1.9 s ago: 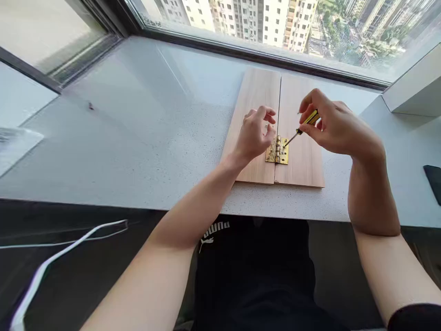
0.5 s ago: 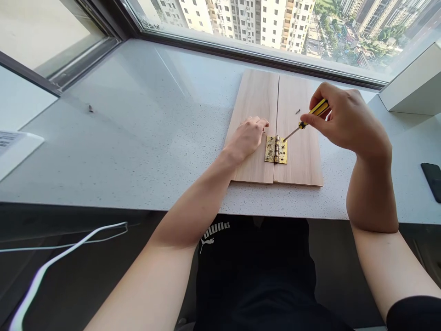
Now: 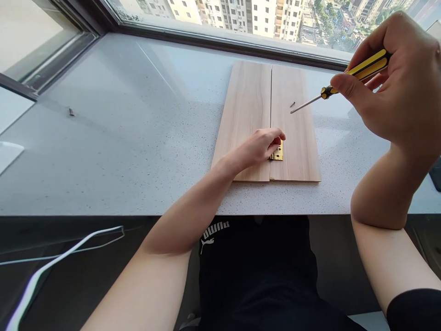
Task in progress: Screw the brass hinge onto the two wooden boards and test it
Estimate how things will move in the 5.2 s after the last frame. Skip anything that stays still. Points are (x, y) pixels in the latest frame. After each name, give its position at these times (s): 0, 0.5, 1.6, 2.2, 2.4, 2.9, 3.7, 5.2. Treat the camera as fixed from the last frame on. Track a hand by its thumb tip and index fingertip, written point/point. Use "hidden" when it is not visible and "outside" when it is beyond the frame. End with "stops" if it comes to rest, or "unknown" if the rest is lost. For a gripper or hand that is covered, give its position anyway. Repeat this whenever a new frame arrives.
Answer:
yellow and black screwdriver: (338, 87) (336, 88) (302, 123) (298, 124) (299, 119) (296, 127) (297, 128) (292, 127)
left hand: (276, 145)/(284, 144) (276, 148)/(284, 145) (279, 148)/(288, 134) (280, 148)/(289, 136) (280, 148)/(288, 137) (281, 147)/(288, 139) (266, 123)/(273, 112) (269, 127)/(275, 111)
right hand: (331, 85)/(363, 70) (327, 82)/(357, 75) (301, 123)/(304, 117) (298, 129)/(294, 122) (291, 113)/(297, 108) (289, 126)/(283, 115) (288, 122)/(287, 110) (285, 119)/(280, 112)

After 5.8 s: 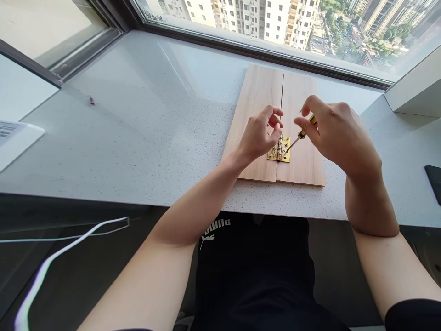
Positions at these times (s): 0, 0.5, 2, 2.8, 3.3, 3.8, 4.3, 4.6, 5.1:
right hand: (297, 121)/(294, 119) (293, 124)/(285, 115) (296, 113)/(296, 116) (289, 115)/(291, 124) (289, 120)/(298, 120) (285, 113)/(298, 122) (296, 129)/(287, 123) (292, 121)/(295, 123) (287, 125)/(293, 123)

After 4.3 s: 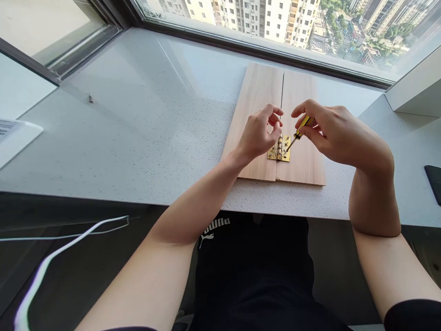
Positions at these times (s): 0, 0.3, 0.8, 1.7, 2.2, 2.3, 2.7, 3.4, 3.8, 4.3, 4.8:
yellow and black screwdriver: (300, 132) (300, 130) (298, 129) (345, 79) (313, 118) (317, 119) (345, 103) (334, 120) (294, 142) stops
small metal screw: hidden hidden hidden (302, 109) (302, 109) (302, 109) (302, 109) (327, 134) hidden hidden hidden
right hand: (296, 128)/(287, 122) (292, 120)/(295, 122) (287, 124)/(293, 122) (299, 110)/(299, 99) (308, 117)/(299, 116) (307, 117)/(303, 118) (334, 106)/(328, 109) (329, 133)/(329, 132) (286, 150)/(294, 153) (286, 154)/(291, 155) (288, 150)/(292, 153)

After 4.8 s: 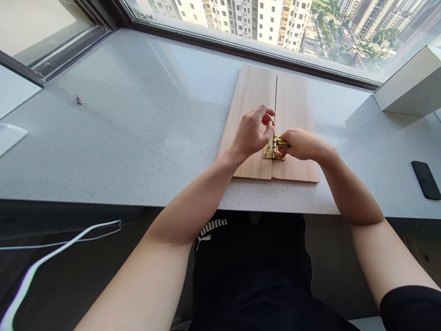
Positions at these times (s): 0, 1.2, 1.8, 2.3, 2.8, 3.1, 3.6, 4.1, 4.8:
yellow and black screwdriver: (287, 143) (290, 141) (315, 122) (302, 135) (298, 136) (298, 137) (295, 144) (295, 146) (290, 136)
left hand: (270, 127)/(277, 117) (274, 150)/(284, 137) (282, 162)/(277, 157) (282, 158)/(280, 159) (281, 156)/(277, 161) (281, 156)/(278, 161) (281, 156)/(277, 160) stops
right hand: (283, 149)/(288, 152) (281, 156)/(291, 150) (304, 109)/(311, 125) (292, 138)/(295, 137) (293, 139)/(294, 138) (295, 139)/(294, 139) (299, 147)/(291, 150) (300, 150)/(290, 155) (285, 132)/(272, 130)

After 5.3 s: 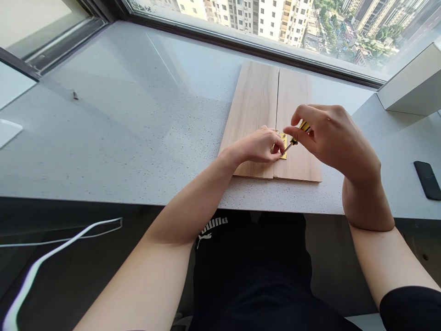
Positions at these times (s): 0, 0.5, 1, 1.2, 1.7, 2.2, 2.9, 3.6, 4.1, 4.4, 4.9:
yellow and black screwdriver: (297, 137) (295, 137) (295, 136) (292, 136) (293, 135) (296, 137) (293, 137) (289, 136) (285, 135) (285, 135) (287, 139)
left hand: (279, 156)/(277, 161) (278, 143)/(276, 148) (278, 132)/(277, 137) (277, 131)/(273, 137) (278, 131)/(275, 137) (276, 130)/(274, 137) (275, 131)/(274, 137) (276, 131)/(272, 137) stops
right hand: (290, 131)/(286, 131) (288, 132)/(278, 132) (288, 133)/(281, 127) (286, 131)/(275, 128) (284, 129)/(278, 124) (290, 129)/(285, 126) (285, 129)/(276, 128) (279, 132)/(278, 132) (274, 128)/(274, 131) (280, 129)/(270, 130) (284, 136)/(268, 134)

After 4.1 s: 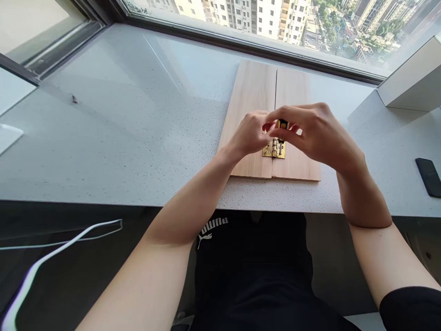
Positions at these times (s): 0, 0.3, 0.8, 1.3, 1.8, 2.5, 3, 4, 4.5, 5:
yellow and black screwdriver: (283, 134) (282, 134) (284, 138) (283, 139) (284, 141) (285, 132) (291, 133) (293, 126) (347, 128) (336, 153)
left hand: (273, 131)/(269, 136) (276, 129)/(269, 136) (275, 129)/(267, 136) (275, 131)/(268, 136) (276, 129)/(270, 136) (275, 128)/(270, 137) (274, 130)/(276, 134) (272, 126)/(277, 128) (256, 120)/(253, 108) (259, 124)/(252, 108)
right hand: (271, 127)/(271, 130) (277, 128)/(267, 129) (281, 135)/(264, 133) (273, 142)/(270, 142) (285, 142)/(268, 140) (270, 133)/(279, 128) (274, 124)/(284, 128) (283, 111)/(293, 121) (383, 106)/(371, 116) (348, 135)/(359, 136)

